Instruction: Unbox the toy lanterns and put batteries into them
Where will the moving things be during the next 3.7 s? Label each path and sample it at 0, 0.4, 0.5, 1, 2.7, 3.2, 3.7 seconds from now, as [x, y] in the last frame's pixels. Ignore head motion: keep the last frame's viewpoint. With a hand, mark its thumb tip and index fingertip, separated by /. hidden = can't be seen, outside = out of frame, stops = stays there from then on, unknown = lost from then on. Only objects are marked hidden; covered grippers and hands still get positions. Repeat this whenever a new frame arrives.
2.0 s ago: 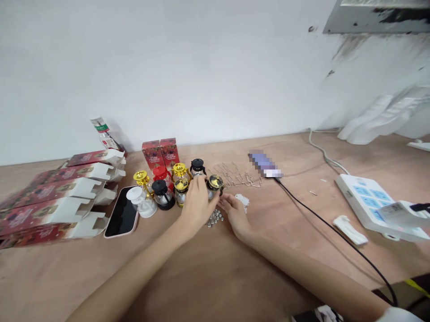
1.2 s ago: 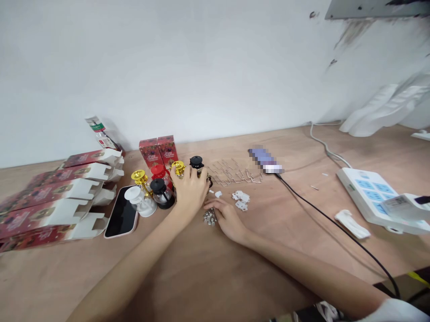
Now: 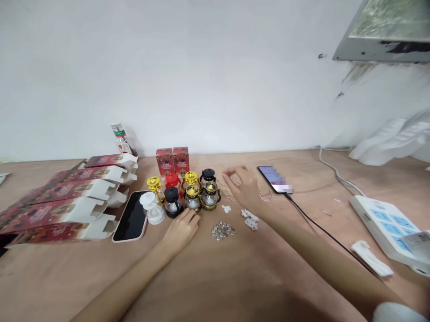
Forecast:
red printed lantern box: [181, 161] [181, 164] [181, 162] [225, 182] [187, 280] hidden hidden
left hand: [195, 221]/[198, 224] [196, 228]/[197, 232] [195, 229]/[197, 233] [197, 263]/[198, 238] unknown
right hand: [224, 174]/[221, 178] [179, 161]/[175, 145] [180, 162]/[178, 149] [237, 193]/[239, 179] [207, 260]/[204, 268] [213, 200]/[217, 209] [196, 206]/[193, 208]

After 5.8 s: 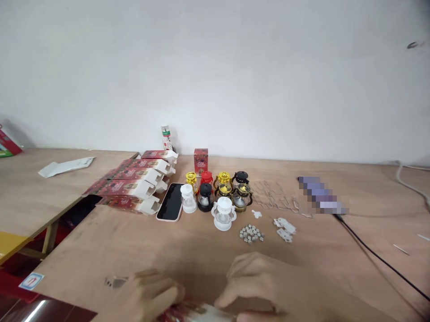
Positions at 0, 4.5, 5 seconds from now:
red printed lantern box: [198, 313] [117, 221] [117, 221]
right hand: [236, 321]/[216, 318] [135, 297]/[148, 282] [150, 309]/[157, 295]

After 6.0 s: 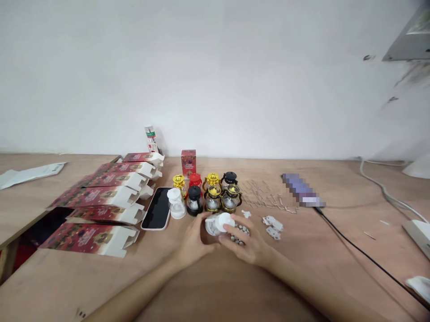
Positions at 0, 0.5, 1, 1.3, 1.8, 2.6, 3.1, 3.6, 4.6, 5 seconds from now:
white toy lantern: [219, 224] [217, 224] [216, 222] [214, 223] [221, 229] [215, 226] [211, 234] [207, 236] [209, 238] [210, 239]
thin wire lantern handle: hidden [237, 226] [242, 215] [237, 222] [241, 212] [273, 191] hidden hidden hidden hidden
small white battery cover: hidden hidden hidden hidden hidden hidden hidden [209, 235] [217, 238] [218, 239]
left hand: [216, 245]/[212, 218] [215, 236]/[207, 226] [220, 233]/[205, 226] [217, 231]/[204, 225] [219, 236]/[209, 227] [212, 228]/[206, 226] [209, 233]/[199, 216] [210, 234]/[209, 221] [209, 238]/[214, 227] [210, 240]/[215, 228]
right hand: [227, 237]/[220, 241] [243, 233]/[238, 229] [250, 221]/[246, 213] [243, 227]/[239, 225] [249, 213]/[246, 212] [274, 188]/[272, 191] [272, 184]/[271, 187] [244, 209]/[240, 208] [247, 210]/[249, 215] [246, 212]/[240, 213]

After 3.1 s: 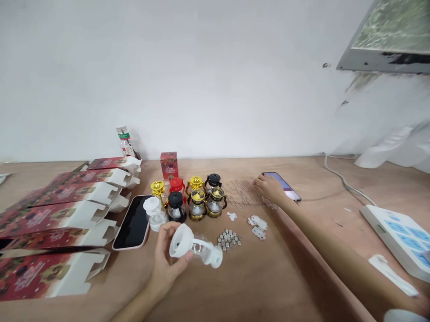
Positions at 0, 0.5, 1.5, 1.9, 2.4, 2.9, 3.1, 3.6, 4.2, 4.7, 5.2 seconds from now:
white toy lantern: [196, 247] [190, 250] [193, 251] [194, 252] [195, 256] [195, 260] [194, 258] [191, 248] [194, 254] stops
small white battery cover: hidden [192, 249] [202, 251] [203, 252] [205, 254] [205, 257] [206, 253] [250, 222] hidden hidden hidden
left hand: [192, 249]/[181, 229] [194, 248]/[192, 233] [194, 252]/[199, 239] [195, 254]/[199, 240] [199, 255]/[201, 241] [198, 256]/[201, 244] [198, 253]/[200, 242] [192, 250]/[193, 233] [200, 258]/[205, 240] stops
right hand: [255, 183]/[254, 187] [229, 215]/[225, 214] [233, 213]/[234, 218] [232, 216]/[226, 218] [208, 248]/[206, 256] [202, 253]/[207, 258] [207, 247]/[212, 257] [253, 220]/[252, 227] [207, 260]/[204, 260] [209, 262]/[208, 266] [209, 262]/[204, 261]

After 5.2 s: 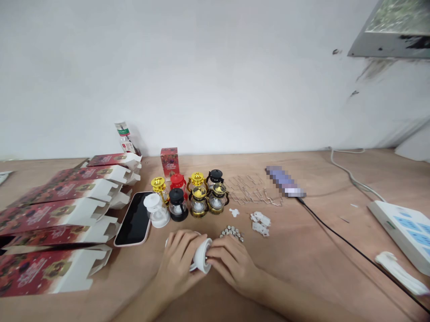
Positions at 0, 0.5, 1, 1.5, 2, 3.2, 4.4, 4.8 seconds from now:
white toy lantern: [197, 254] [197, 254] [193, 245] [186, 238] [187, 238] [192, 239] [163, 231] [163, 231]
left hand: [204, 254]/[209, 239] [203, 255]/[207, 238] [195, 245]/[198, 229] [194, 246]/[206, 234] [197, 247]/[209, 235] [214, 265]/[217, 250] [195, 246]/[194, 229] [208, 265]/[219, 244]
right hand: [211, 259]/[206, 258] [213, 260]/[210, 267] [218, 250]/[221, 258] [204, 257]/[205, 253] [205, 262]/[205, 253] [232, 213]/[232, 221] [232, 214]/[229, 226] [225, 224]/[222, 227]

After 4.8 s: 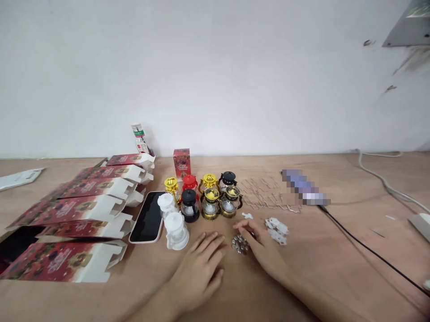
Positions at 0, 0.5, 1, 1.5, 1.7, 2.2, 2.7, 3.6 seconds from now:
red printed lantern box: [182, 163] [182, 163] [182, 163] [182, 163] [182, 163] [182, 163] [183, 160] [241, 226]
left hand: [220, 269]/[232, 248] [222, 269]/[233, 246] [217, 268]/[232, 246] [217, 269]/[233, 247] [216, 269]/[232, 247] [219, 283]/[228, 242] [261, 270]/[246, 227] [268, 281]/[239, 231]
right hand: [238, 227]/[234, 230] [232, 243]/[224, 240] [232, 243]/[226, 241] [232, 242]/[227, 241] [234, 243]/[228, 240] [192, 159]/[183, 150] [181, 164]/[182, 149] unknown

